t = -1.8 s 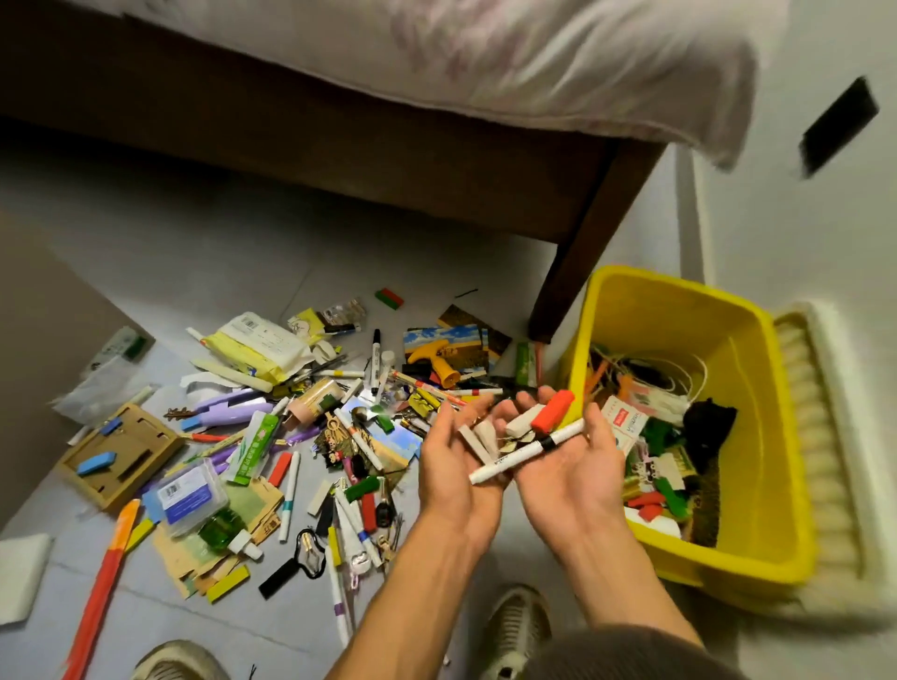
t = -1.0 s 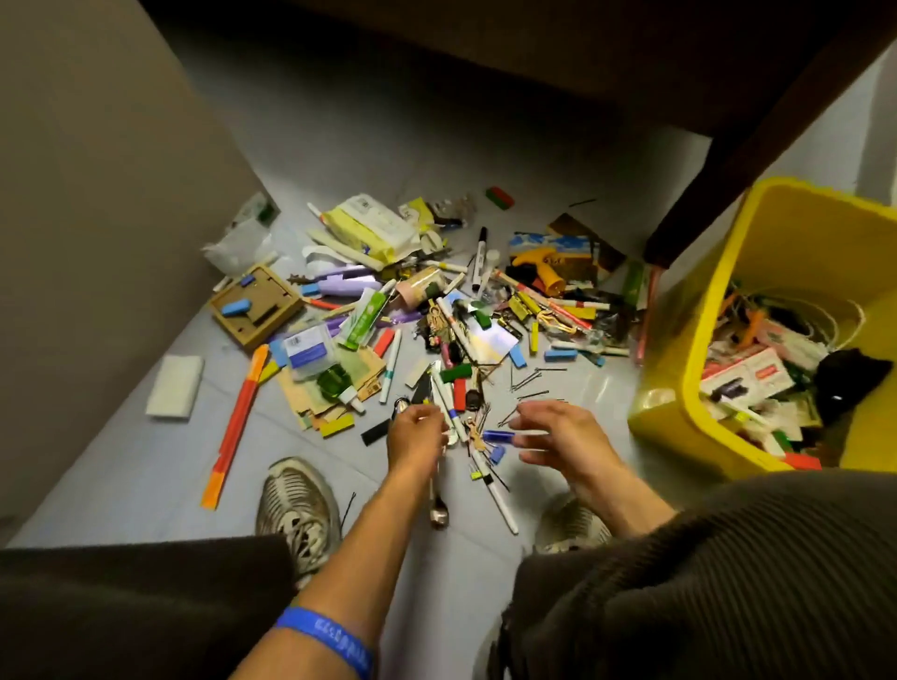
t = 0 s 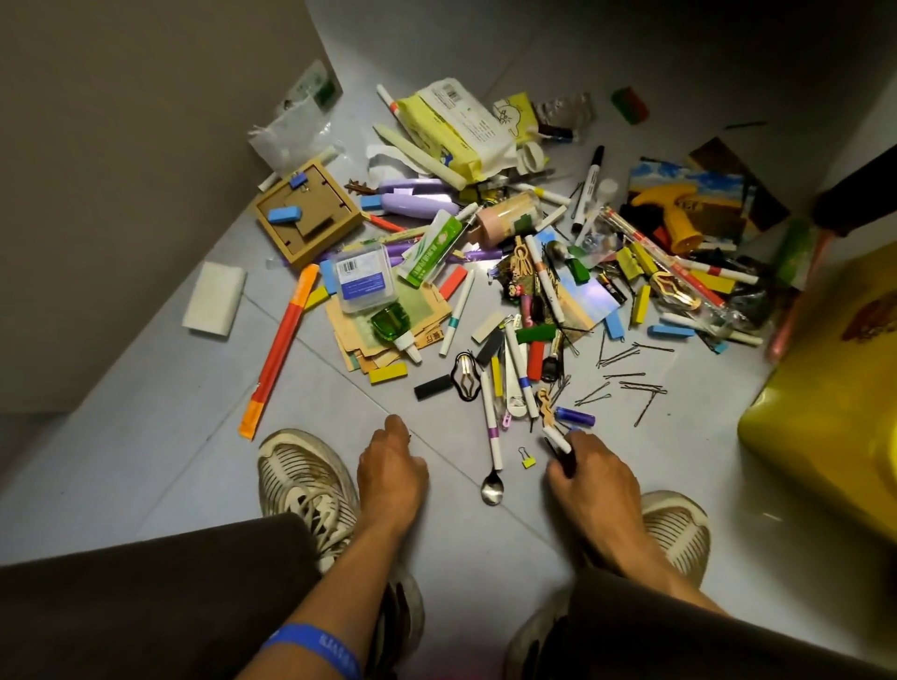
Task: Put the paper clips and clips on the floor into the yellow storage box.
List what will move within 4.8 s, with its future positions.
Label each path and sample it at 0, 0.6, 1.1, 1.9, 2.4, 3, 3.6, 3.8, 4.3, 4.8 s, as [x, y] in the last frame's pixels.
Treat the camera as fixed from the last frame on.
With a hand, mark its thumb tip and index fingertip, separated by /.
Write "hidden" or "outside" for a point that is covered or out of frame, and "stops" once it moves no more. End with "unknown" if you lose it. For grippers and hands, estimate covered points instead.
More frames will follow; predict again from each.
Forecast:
bunch of white markers: [558, 442] [531, 370] [577, 359] [571, 281] [570, 279] [561, 210] [527, 189] [522, 187] [547, 203] [625, 274]
white marker with purple band: [492, 421] [492, 421] [482, 388] hidden hidden hidden hidden hidden hidden hidden
white marker with teal band: [457, 313] [457, 313] [457, 313] [462, 299] [491, 319] [436, 248] [484, 252] [474, 256] [418, 201] [566, 294]
white marker with black cap: [587, 191] [587, 191] [587, 191] [587, 191] [587, 191] hidden hidden hidden hidden [645, 216]
metal spoon: [492, 482] [492, 482] [422, 439] [437, 425] stops
left hand: [409, 451]/[408, 436] [454, 426]/[464, 443] [500, 392]/[477, 391] [462, 308]/[450, 303] [493, 327]/[481, 318] [434, 255]/[419, 233] [469, 250]/[465, 238] [464, 253]/[454, 223] [427, 164]/[425, 175] [624, 200]/[654, 241]
right hand: [551, 456]/[562, 441] [524, 384]/[531, 369] [565, 381]/[560, 377] [574, 301]/[567, 279] [568, 281]/[568, 263] [552, 218]/[571, 216] [537, 194]/[529, 182] [516, 198]/[524, 184] [531, 212]/[546, 207] [616, 265]/[597, 257]

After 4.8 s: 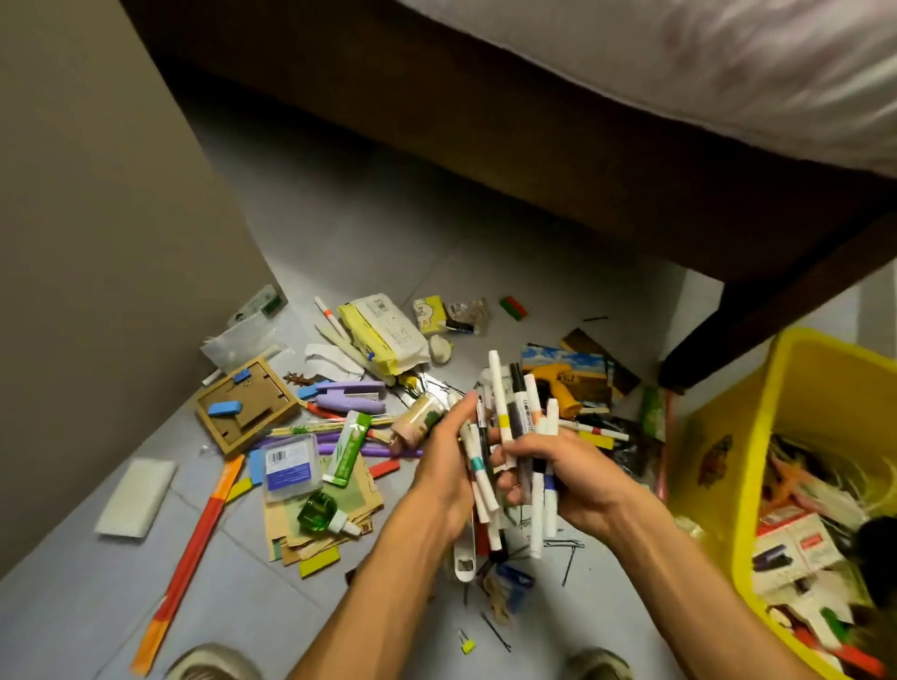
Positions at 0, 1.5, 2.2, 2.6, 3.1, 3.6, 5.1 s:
bunch of white markers: [526, 442] [809, 605] stops
white marker with teal band: [478, 467] [840, 586] hidden hidden hidden hidden hidden
small dark blue tube: [516, 576] [516, 576] [517, 586] [495, 605] [465, 630] [435, 656] [451, 659]
blue binder clip: [513, 597] [513, 597] [512, 605] [511, 609] [503, 621] [425, 632] [435, 636]
yellow binder clip: [467, 644] [467, 644] [467, 644] [478, 640] [472, 619] [433, 626] hidden
tan decorative paper clip: [496, 594] [496, 594] [496, 594] [496, 594] [496, 594] [482, 591] [451, 621]
left hand: [498, 404]/[527, 431] [527, 549]/[518, 530] [469, 640]/[463, 616] [474, 640]/[480, 610] [472, 634]/[491, 605] [427, 607]/[448, 610] [449, 620]/[467, 597]
right hand: [502, 451]/[489, 443] [580, 569]/[583, 566] [513, 590]/[517, 581] [515, 617]/[518, 593] [511, 637]/[488, 608] [481, 598]/[488, 595] [501, 643]/[505, 645]

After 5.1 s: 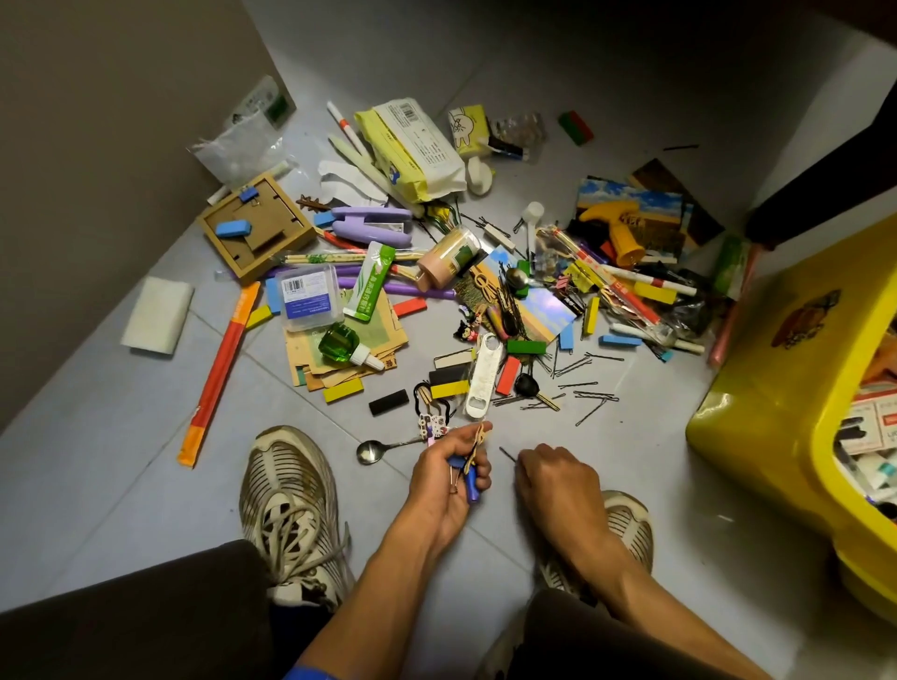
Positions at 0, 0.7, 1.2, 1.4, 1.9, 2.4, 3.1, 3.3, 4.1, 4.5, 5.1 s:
metal bottle opener in clear wrap: [484, 376] [484, 376] [484, 376] [484, 376] hidden hidden hidden hidden [500, 364] [486, 369] [463, 405]
red block: [509, 376] [509, 376] [511, 369] [511, 367] [403, 420] [403, 415] [394, 393] [412, 395] [430, 374] [441, 395] [462, 372]
yellow block: [448, 388] [448, 388] [448, 388] [448, 388] [448, 388] [448, 388] [428, 381] [417, 416] [438, 385] [452, 390] [478, 371]
black block: [448, 374] [448, 374] [448, 374] [448, 374] [440, 374] [467, 353] [391, 409] [408, 426] [422, 403] [434, 407] hidden
off-white block: [453, 359] [453, 359] [453, 359] [453, 359] [453, 359] [453, 359] [453, 359] [476, 355] [440, 405] [454, 415] hidden
small dark blue tube: [471, 482] [483, 454] [469, 439] [456, 440] [426, 438] [421, 435] hidden hidden hidden hidden hidden
blue binder clip: [457, 463] [463, 436] [444, 418] [430, 422] hidden hidden hidden hidden hidden hidden hidden
tan decorative paper clip: [474, 451] [471, 445] [457, 436] [444, 434] hidden hidden hidden hidden hidden hidden hidden
left hand: [471, 451]/[491, 433] [463, 399]/[491, 414] [442, 383]/[471, 390] [427, 384]/[459, 391] [394, 384]/[422, 385] [387, 382]/[416, 383] [378, 372]/[409, 375] [397, 374]/[425, 378] [427, 346]/[447, 360] [435, 354]/[459, 368] [467, 344]/[485, 357]
right hand: [520, 475]/[525, 477] [544, 393]/[551, 390] [504, 368]/[516, 365] [492, 372]/[510, 360] [444, 379]/[442, 356] [466, 340]/[468, 345] [432, 385]/[443, 387] [485, 377]/[489, 355] [498, 382]/[510, 387] [483, 384]/[509, 378] [494, 366]/[488, 380]

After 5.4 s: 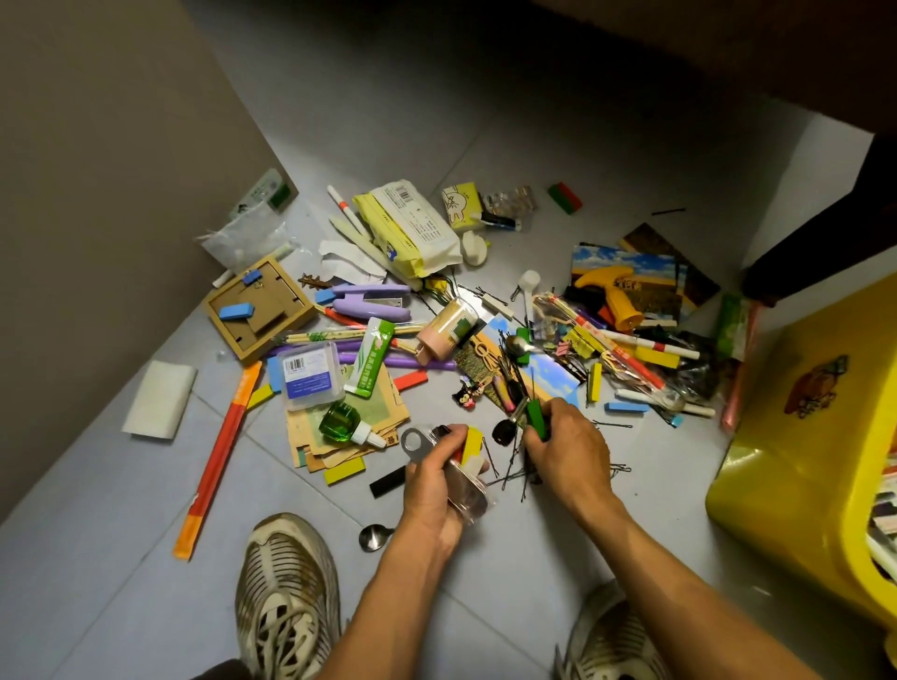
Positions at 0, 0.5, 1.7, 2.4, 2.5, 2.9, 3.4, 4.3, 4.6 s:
metal bottle opener in clear wrap: [448, 474] [464, 456] [428, 465] outside outside hidden hidden hidden hidden
landscape postcard: [521, 369] [521, 369] [537, 399] outside outside outside stops
yellow block: [472, 446] hidden [457, 427] hidden hidden hidden hidden hidden hidden
green block: [537, 419] [484, 422] [438, 432] outside outside hidden hidden hidden hidden
bunch of black hairpins: hidden hidden hidden hidden hidden hidden [526, 468] [528, 480] [522, 494]
left hand: [470, 433]/[471, 437] [485, 405]/[496, 413] [465, 417]/[456, 413] outside outside [807, 417]/[802, 417] [484, 494]/[483, 479] [498, 437]/[529, 445] [504, 453]/[531, 455]
right hand: [527, 425]/[542, 418] [486, 420]/[489, 430] [568, 402]/[571, 386] outside outside outside [549, 498]/[551, 459] [525, 485]/[523, 486] [600, 495]/[594, 474]

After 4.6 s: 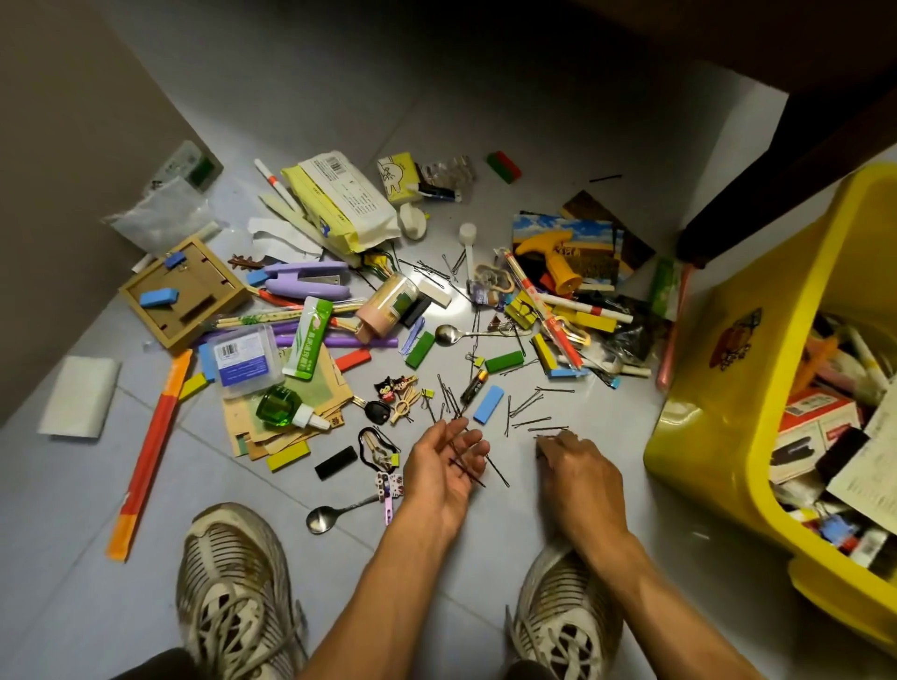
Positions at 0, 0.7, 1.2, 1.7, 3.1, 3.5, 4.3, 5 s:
bunch of black hairpins: [467, 464] [447, 469] [433, 465] [413, 468] [443, 453] [454, 460] [448, 459] [409, 475]
left hand: [449, 426]/[476, 425] [428, 436]/[450, 440] [406, 430]/[434, 437] [390, 431]/[421, 433] [425, 407]/[462, 412] [440, 428]/[461, 426] [429, 430]/[458, 429] [389, 432]/[420, 440]
right hand: [545, 460]/[540, 440] [500, 468]/[505, 474] [465, 440]/[466, 434] [436, 442]/[443, 448] [462, 438]/[456, 438] [526, 443]/[519, 422] [480, 441]/[477, 448] [466, 494]/[477, 435]

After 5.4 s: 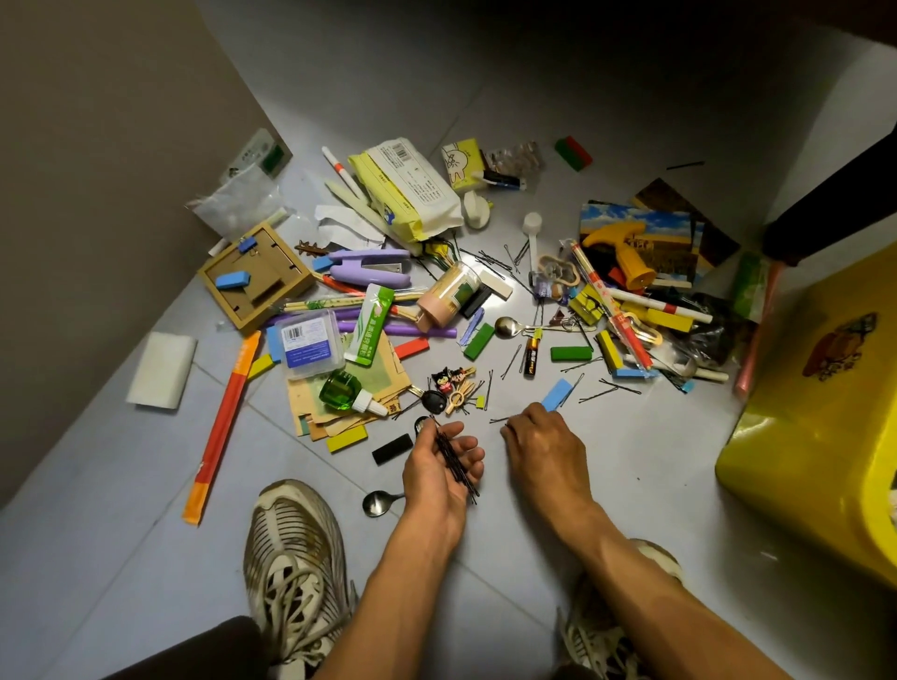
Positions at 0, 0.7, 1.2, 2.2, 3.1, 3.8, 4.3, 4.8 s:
bunch of black hairpins: [454, 461] [513, 448] [505, 457] [472, 447] [440, 451] [445, 439] [417, 450] [423, 423]
small yellow binder clip: [481, 401] [481, 401] [481, 401] [481, 401] hidden hidden hidden [424, 428]
left hand: [433, 421]/[466, 429] [485, 408]/[524, 417] [481, 413]/[518, 425] [454, 412]/[479, 414] [423, 410]/[450, 417] [420, 400]/[453, 398] [398, 412]/[429, 414] [400, 391]/[438, 391]
right hand: [510, 433]/[516, 431] [601, 399]/[599, 388] [584, 403]/[593, 403] [516, 423]/[518, 423] [481, 394]/[470, 385] [458, 389]/[463, 365] [480, 390]/[469, 386] [438, 374]/[432, 385]

